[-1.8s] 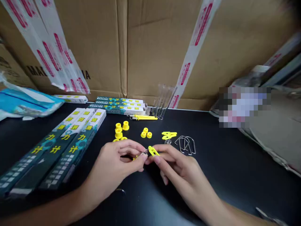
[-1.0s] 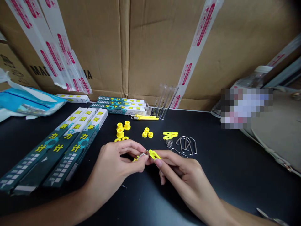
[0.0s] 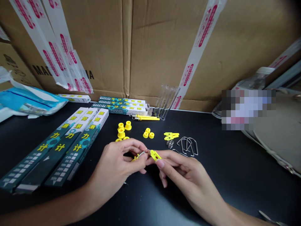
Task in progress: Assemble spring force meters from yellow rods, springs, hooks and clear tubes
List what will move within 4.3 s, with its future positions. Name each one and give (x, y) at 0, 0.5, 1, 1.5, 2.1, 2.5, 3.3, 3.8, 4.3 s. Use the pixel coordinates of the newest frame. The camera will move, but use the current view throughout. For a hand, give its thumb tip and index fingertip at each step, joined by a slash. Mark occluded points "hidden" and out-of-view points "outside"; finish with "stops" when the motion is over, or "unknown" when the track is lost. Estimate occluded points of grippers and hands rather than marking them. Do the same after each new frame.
yellow rod with spring and hook: (135, 158) (135, 158) (136, 157) (143, 150) (138, 177) (141, 171) (138, 175) (134, 172) (135, 174)
flat yellow hanger piece: (155, 156) (155, 155) (156, 153) (157, 153) (170, 156) (172, 156) (176, 159) (173, 161) (173, 160)
left hand: (150, 155)/(149, 155) (151, 154)/(150, 156) (151, 154)/(149, 153) (147, 144)/(153, 142) (160, 161)/(152, 152) (160, 161)/(157, 158) (160, 170)/(151, 179) (152, 165)/(147, 174) (154, 166)/(151, 174)
right hand: (156, 160)/(143, 158) (155, 160)/(151, 161) (156, 158)/(153, 158) (157, 154)/(154, 154) (159, 156)/(152, 153) (157, 159)/(153, 161) (158, 162)/(156, 171) (157, 164)/(151, 162) (158, 163)/(156, 170)

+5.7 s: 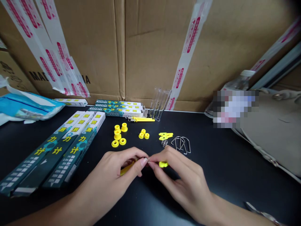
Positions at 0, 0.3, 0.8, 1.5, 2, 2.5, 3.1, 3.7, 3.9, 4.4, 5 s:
yellow rod with spring and hook: (126, 169) (131, 165) (116, 165) (117, 160) (117, 164) (116, 164) (116, 162) (116, 161) (116, 161) (115, 160) (114, 156)
flat yellow hanger piece: (163, 164) (162, 170) (162, 174) (154, 173) (152, 178) (153, 169) (154, 170) (153, 171) (153, 171) (149, 183) (155, 171)
left hand: (147, 158)/(151, 167) (141, 159)/(146, 164) (131, 174)/(143, 178) (135, 173)/(143, 179) (139, 178)/(148, 179) (136, 167)/(144, 186) (136, 169)/(143, 186) (136, 175)/(143, 188) (137, 177)/(143, 190) (134, 173)/(141, 187) (136, 169)/(141, 182)
right hand: (154, 165)/(148, 167) (154, 170)/(145, 166) (154, 177)/(145, 170) (151, 177)/(144, 177) (158, 178)/(147, 181) (159, 169)/(150, 174) (155, 168)/(150, 176) (147, 171)/(149, 183) (146, 172)/(148, 184) (150, 177)/(144, 189) (150, 171)/(145, 175)

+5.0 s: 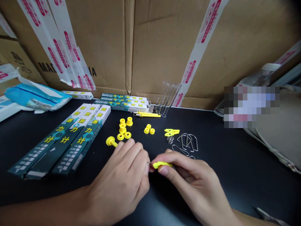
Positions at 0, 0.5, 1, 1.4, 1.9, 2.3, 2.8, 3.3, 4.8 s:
yellow rod with spring and hook: (120, 148) (120, 151) (125, 158) (135, 162) (133, 163) (132, 163) (128, 158) (131, 156) (134, 161)
flat yellow hanger piece: (161, 165) (161, 170) (162, 166) (164, 166) (163, 167) (162, 165) (169, 153) (174, 163) (174, 167)
left hand: (142, 162)/(146, 175) (142, 165)/(149, 178) (149, 161)/(156, 180) (147, 163)/(149, 168) (143, 161)/(147, 161) (142, 161)/(144, 170) (141, 166)/(151, 169) (146, 161)/(153, 168) (150, 159)/(156, 160)
right hand: (156, 165)/(151, 168) (159, 170)/(154, 174) (163, 167)/(154, 167) (165, 165)/(155, 168) (162, 169)/(152, 165) (158, 165)/(149, 163) (169, 155)/(159, 156) (160, 160)/(159, 163) (164, 163)/(161, 166)

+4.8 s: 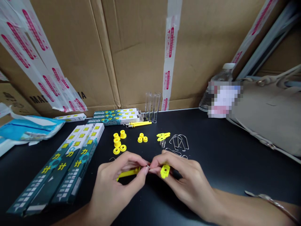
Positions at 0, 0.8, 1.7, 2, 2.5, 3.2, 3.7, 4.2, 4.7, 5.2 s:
yellow rod with spring and hook: (128, 173) (129, 175) (132, 178) (140, 176) (136, 194) (131, 202) (130, 204) (131, 206) stops
flat yellow hanger piece: (165, 171) (166, 160) (170, 164) (170, 165) (169, 162) (171, 177) (169, 181) (171, 188) (172, 191) (171, 184)
left hand: (143, 168)/(147, 168) (146, 166)/(148, 166) (145, 167)/(145, 163) (150, 171)/(144, 166) (149, 166)/(149, 170) (157, 174)/(147, 176) (156, 174)/(148, 178) (159, 179)/(149, 182) (158, 180)/(149, 185) (154, 176)/(150, 181)
right hand: (156, 169)/(153, 172) (154, 161)/(150, 165) (150, 166)/(150, 170) (151, 166)/(147, 166) (152, 165)/(148, 168) (164, 170)/(151, 164) (163, 172)/(149, 166) (164, 182)/(153, 169) (162, 181)/(153, 171) (166, 179)/(151, 166)

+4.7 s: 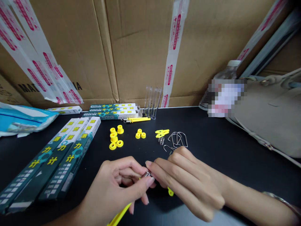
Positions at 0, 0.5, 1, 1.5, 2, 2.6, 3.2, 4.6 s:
yellow rod with spring and hook: (127, 207) (124, 207) (132, 189) (128, 176) (129, 179) (129, 171) (125, 167) (118, 166)
flat yellow hanger piece: (170, 190) (170, 183) (176, 175) (173, 166) (171, 170) (166, 172) (169, 180) (149, 175)
left hand: (156, 178)/(146, 183) (151, 174)/(147, 179) (149, 168)/(153, 175) (145, 171)/(148, 168) (148, 175)/(150, 172) (139, 168)/(150, 174) (142, 171)/(143, 189) (136, 174)/(124, 197)
right hand: (160, 179)/(151, 168) (165, 177)/(149, 163) (155, 168)/(148, 163) (154, 165)/(152, 162) (157, 171)/(151, 171) (153, 169)/(149, 172) (155, 176)/(151, 182) (153, 175)/(148, 181)

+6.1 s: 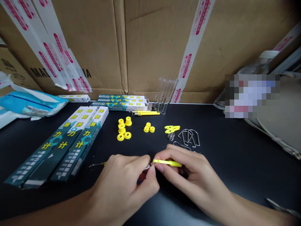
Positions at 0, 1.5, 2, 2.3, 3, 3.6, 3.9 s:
yellow rod with spring and hook: (125, 166) (126, 162) (126, 165) (124, 162) (123, 157) (122, 149) (122, 149)
flat yellow hanger piece: (167, 163) (162, 167) (161, 170) (159, 164) (162, 164) (171, 166) (180, 172)
left hand: (150, 168)/(140, 184) (147, 168)/(145, 188) (149, 167)/(145, 188) (146, 164)/(143, 184) (144, 165)/(147, 180) (146, 163)/(146, 175) (146, 165)/(148, 174)
right hand: (159, 165)/(154, 171) (168, 171)/(159, 178) (172, 171)/(158, 177) (160, 165)/(160, 180) (160, 160)/(161, 178) (171, 163)/(162, 173) (167, 174)/(163, 169)

